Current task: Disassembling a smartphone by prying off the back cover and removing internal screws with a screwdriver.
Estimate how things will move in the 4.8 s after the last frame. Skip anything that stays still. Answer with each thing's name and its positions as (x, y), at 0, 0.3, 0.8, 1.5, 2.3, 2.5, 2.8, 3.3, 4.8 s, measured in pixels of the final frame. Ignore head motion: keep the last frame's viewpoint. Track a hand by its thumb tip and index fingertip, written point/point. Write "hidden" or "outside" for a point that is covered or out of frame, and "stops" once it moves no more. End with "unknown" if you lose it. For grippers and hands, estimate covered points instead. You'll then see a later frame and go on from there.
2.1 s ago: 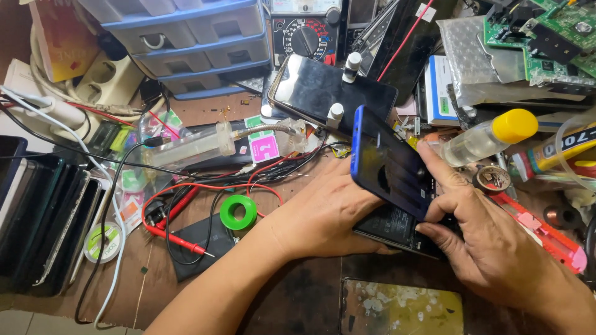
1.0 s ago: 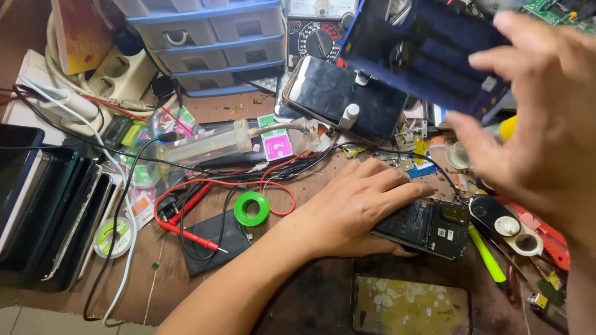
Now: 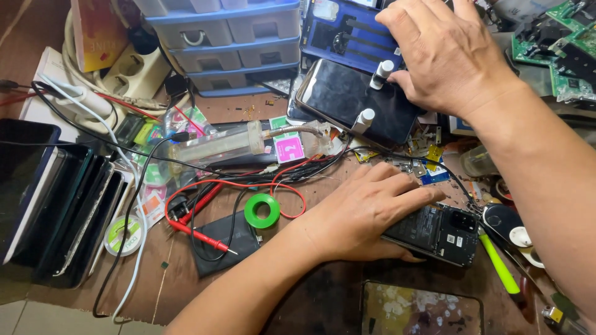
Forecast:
black smartphone with exposed battery: (423, 230) (420, 223) (395, 198) (395, 169) (393, 168) (389, 164) (390, 166) (392, 167) (382, 161)
left hand: (417, 263)/(443, 196) (414, 258)/(438, 188) (395, 235)/(405, 172) (391, 207)/(376, 139) (391, 209)/(371, 140) (390, 204)/(368, 136) (389, 206)/(368, 137) (389, 206)/(369, 137) (380, 202)/(359, 134)
right hand: (392, 77)/(388, 20) (426, 58)/(428, 3) (438, 218)/(458, 159) (420, 247)/(404, 221) (390, 202)/(392, 180) (390, 202)/(389, 187) (439, 188)/(448, 190) (409, 203)/(418, 201) (420, 183)/(439, 190)

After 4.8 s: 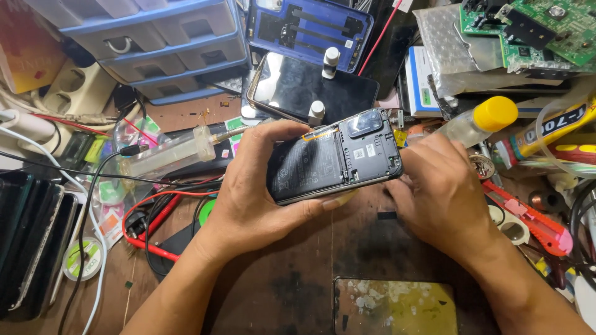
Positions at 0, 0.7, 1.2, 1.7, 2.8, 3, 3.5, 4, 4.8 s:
black smartphone with exposed battery: (332, 159) (347, 205) (353, 208) (358, 209) stops
small SIM card tray: hidden hidden hidden hidden (376, 176) (371, 174) (361, 170) stops
left hand: (335, 202)/(305, 132) (354, 245)/(346, 181) (361, 247)/(354, 193) (364, 248)/(361, 192) (335, 182)/(327, 174) (332, 177)/(327, 178) (329, 172)/(322, 178) (331, 187)/(332, 164) (344, 194)/(343, 175)
right hand: (387, 174)/(405, 180) (420, 150)/(425, 149) (417, 158)/(417, 159) (408, 169)/(412, 167) (382, 176)/(381, 172) (377, 174)/(375, 172) (379, 165)/(373, 157) (387, 178)/(370, 169) (381, 185)/(368, 179)

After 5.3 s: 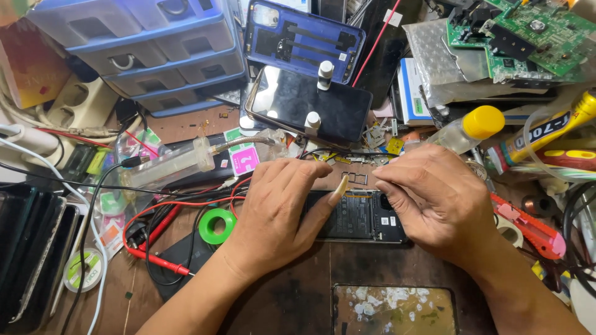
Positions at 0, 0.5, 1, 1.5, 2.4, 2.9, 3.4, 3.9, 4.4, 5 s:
lime green screwdriver: hidden (462, 237) (462, 237) (447, 222) (456, 175) (445, 172) (424, 177) (414, 178) (410, 177) (401, 175)
left hand: (336, 193)/(328, 177) (359, 251)/(353, 199) (357, 246)/(353, 198) (356, 252)/(353, 198) (351, 246)/(350, 188) (338, 252)/(347, 195) (346, 256)/(347, 193) (352, 256)/(344, 187) (342, 262)/(339, 183) (311, 256)/(314, 189)
right hand: (379, 180)/(378, 176) (456, 198)/(460, 195) (446, 250)/(480, 245) (449, 236)/(463, 235) (434, 185)/(467, 155) (425, 177)/(477, 147) (407, 185)/(441, 157) (400, 186)/(434, 158) (395, 187)/(425, 156) (387, 188)/(426, 163)

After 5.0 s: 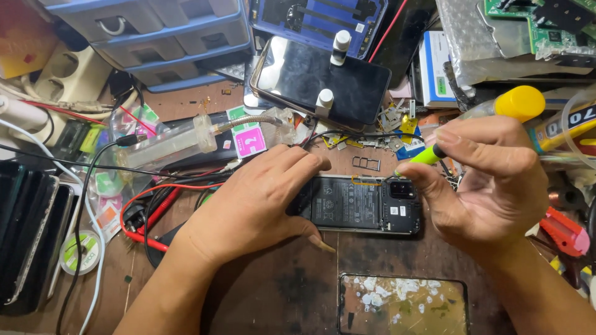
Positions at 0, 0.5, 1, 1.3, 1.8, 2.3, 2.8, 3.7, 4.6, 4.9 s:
black smartphone with exposed battery: (354, 204) (357, 203) (357, 204) (359, 203) (365, 205) (365, 206) (365, 208) stops
left hand: (317, 243)/(322, 172) (328, 251)/(327, 178) (324, 256)/(312, 184) (329, 246)/(314, 183) (362, 241)/(355, 184) (356, 243)/(351, 186) (350, 246)/(354, 189) (356, 248)/(352, 190) stops
right hand: (404, 172)/(452, 145) (412, 182)/(457, 158) (429, 157)/(437, 135) (432, 159)/(436, 138) (439, 167)/(443, 140) (429, 174)/(443, 147) (433, 162)/(440, 137) (425, 181)/(434, 153) (427, 174)/(434, 142) (435, 169)/(438, 139)

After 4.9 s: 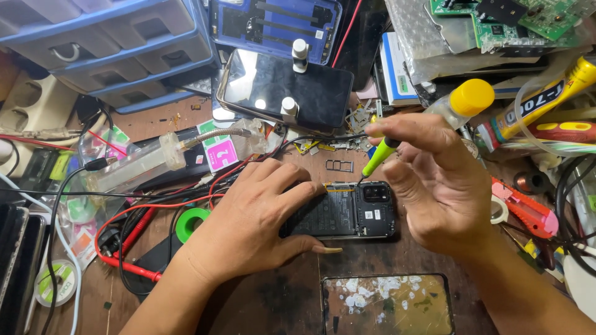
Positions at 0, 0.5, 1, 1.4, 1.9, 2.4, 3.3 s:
lime green screwdriver: (378, 157) (378, 165) (376, 162) (377, 160) (394, 150) (405, 151) (405, 151)
right hand: (391, 165)/(389, 136) (378, 175)/(383, 148) (374, 177)/(383, 144) (373, 171)/(384, 135) (389, 159)/(413, 122) (395, 161)/(418, 125) (395, 159)/(420, 124)

